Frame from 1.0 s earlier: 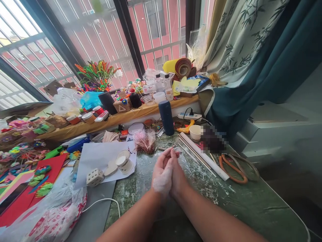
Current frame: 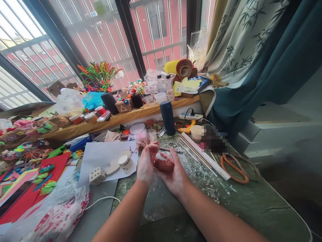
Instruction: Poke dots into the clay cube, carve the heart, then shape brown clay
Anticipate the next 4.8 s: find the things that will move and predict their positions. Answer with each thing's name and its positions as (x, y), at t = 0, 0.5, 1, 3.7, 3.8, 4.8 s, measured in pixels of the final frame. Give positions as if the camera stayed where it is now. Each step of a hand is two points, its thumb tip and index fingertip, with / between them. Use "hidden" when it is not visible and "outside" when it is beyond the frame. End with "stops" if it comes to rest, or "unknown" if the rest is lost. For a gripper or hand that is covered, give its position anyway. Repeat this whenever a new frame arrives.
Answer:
brown clay lump: (164, 165) (169, 172) (166, 160) (154, 157) (155, 158) (178, 170)
left hand: (150, 148)/(159, 149) (171, 151)/(173, 151) (161, 146)/(166, 143) (157, 159)/(162, 149) (178, 174)/(181, 160) (182, 179)/(183, 159)
right hand: (170, 149)/(161, 154) (168, 154)/(163, 156) (171, 148)/(165, 152) (180, 146)/(167, 148) stops

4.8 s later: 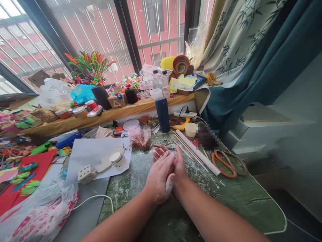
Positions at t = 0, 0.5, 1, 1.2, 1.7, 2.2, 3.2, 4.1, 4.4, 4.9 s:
brown clay lump: (172, 167) (161, 166) (151, 166) (147, 166) (148, 163) (146, 164) (157, 165) (152, 153) (143, 171) (133, 174)
left hand: (176, 175)/(176, 156) (148, 159)/(158, 149) (161, 171)/(166, 159) (136, 157)/(150, 152) (142, 153)/(149, 152) (139, 148)/(152, 152) (145, 152)/(149, 145) (136, 153)/(143, 159) (136, 153)/(142, 158) (137, 153)/(140, 161)
right hand: (175, 144)/(162, 146) (167, 146)/(156, 148) (159, 155)/(156, 153) (155, 157)/(149, 155) (151, 162)/(149, 155) (144, 174)/(145, 162) (158, 147)/(151, 155) (149, 151)/(148, 144) (147, 156)/(146, 155) (128, 150)/(140, 162)

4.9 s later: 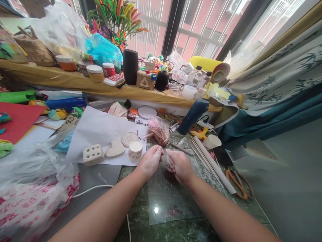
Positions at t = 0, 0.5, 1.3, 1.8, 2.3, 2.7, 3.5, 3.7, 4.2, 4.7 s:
brown clay lump: (171, 173) (171, 173) (175, 171) (174, 171) (171, 174) (171, 174) (196, 170) (195, 169) (176, 162) (176, 164)
right hand: (168, 144)/(177, 161) (166, 153)/(173, 173) (182, 139)/(187, 155) (170, 168)/(171, 153) (165, 179)/(166, 165) (162, 181)/(164, 161) (205, 158)/(196, 161) (199, 153)/(196, 160) (177, 153)/(178, 143) (175, 139)/(181, 156)

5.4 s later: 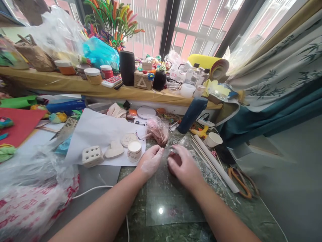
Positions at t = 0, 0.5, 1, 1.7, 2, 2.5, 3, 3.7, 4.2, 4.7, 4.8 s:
brown clay lump: (175, 163) (172, 172) (176, 164) (180, 163) (173, 181) (181, 193) (180, 172) (164, 163) (183, 188) (256, 182) (163, 174)
left hand: (164, 149)/(161, 157) (164, 150)/(160, 157) (164, 149)/(160, 158) (176, 169)/(174, 153) (188, 191)/(183, 178) (192, 224)/(194, 168) (182, 190)/(181, 157) (164, 148)/(169, 156) (195, 223)/(192, 175) (159, 149)/(173, 159) (163, 150)/(170, 162)
right hand: (170, 158)/(171, 147) (166, 173)/(164, 163) (172, 162)/(176, 158) (178, 163)/(177, 155) (185, 163)/(169, 172) (191, 162)/(176, 166) (177, 159)/(175, 169) (204, 171)/(202, 158) (181, 166)/(176, 172) (206, 174)/(216, 165) (180, 171)/(193, 148)

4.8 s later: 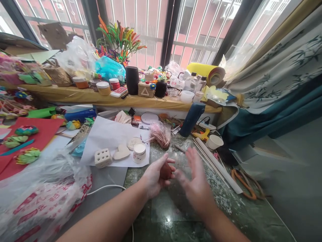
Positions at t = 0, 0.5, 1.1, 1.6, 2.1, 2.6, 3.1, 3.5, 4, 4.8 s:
brown clay lump: (167, 171) (185, 187) (162, 163) (184, 178) (168, 160) (184, 177) (209, 161) (168, 166) (192, 163) (240, 158)
left hand: (166, 149)/(173, 161) (197, 204)/(196, 167) (163, 147)/(166, 156) (192, 200)/(187, 160) (163, 146)/(171, 153) (189, 191)/(189, 172) (162, 146)/(171, 152) (179, 165)/(176, 158) (161, 145)/(169, 150) (170, 152)/(175, 153)
right hand: (181, 167)/(193, 148) (183, 161)/(176, 164) (181, 180)/(185, 159) (186, 161)/(182, 163) (193, 171)/(195, 155) (185, 163)/(185, 169) (238, 172)/(220, 162) (182, 162)/(172, 163) unknown

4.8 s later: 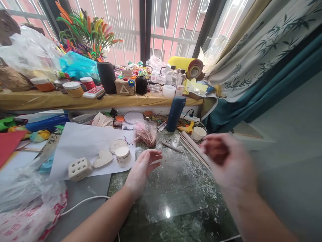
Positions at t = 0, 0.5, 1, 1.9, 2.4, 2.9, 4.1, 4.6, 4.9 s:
brown clay lump: (216, 149) (148, 163) (169, 162) (212, 158) (164, 176) (173, 173) (162, 173) (185, 153) (166, 171)
left hand: (151, 153)/(158, 153) (154, 155)/(154, 160) (150, 148)/(159, 153) (154, 151)/(162, 155) (170, 182)/(167, 158) (152, 154)/(152, 154) stops
right hand: (198, 145)/(195, 147) (171, 165)/(164, 162) unknown

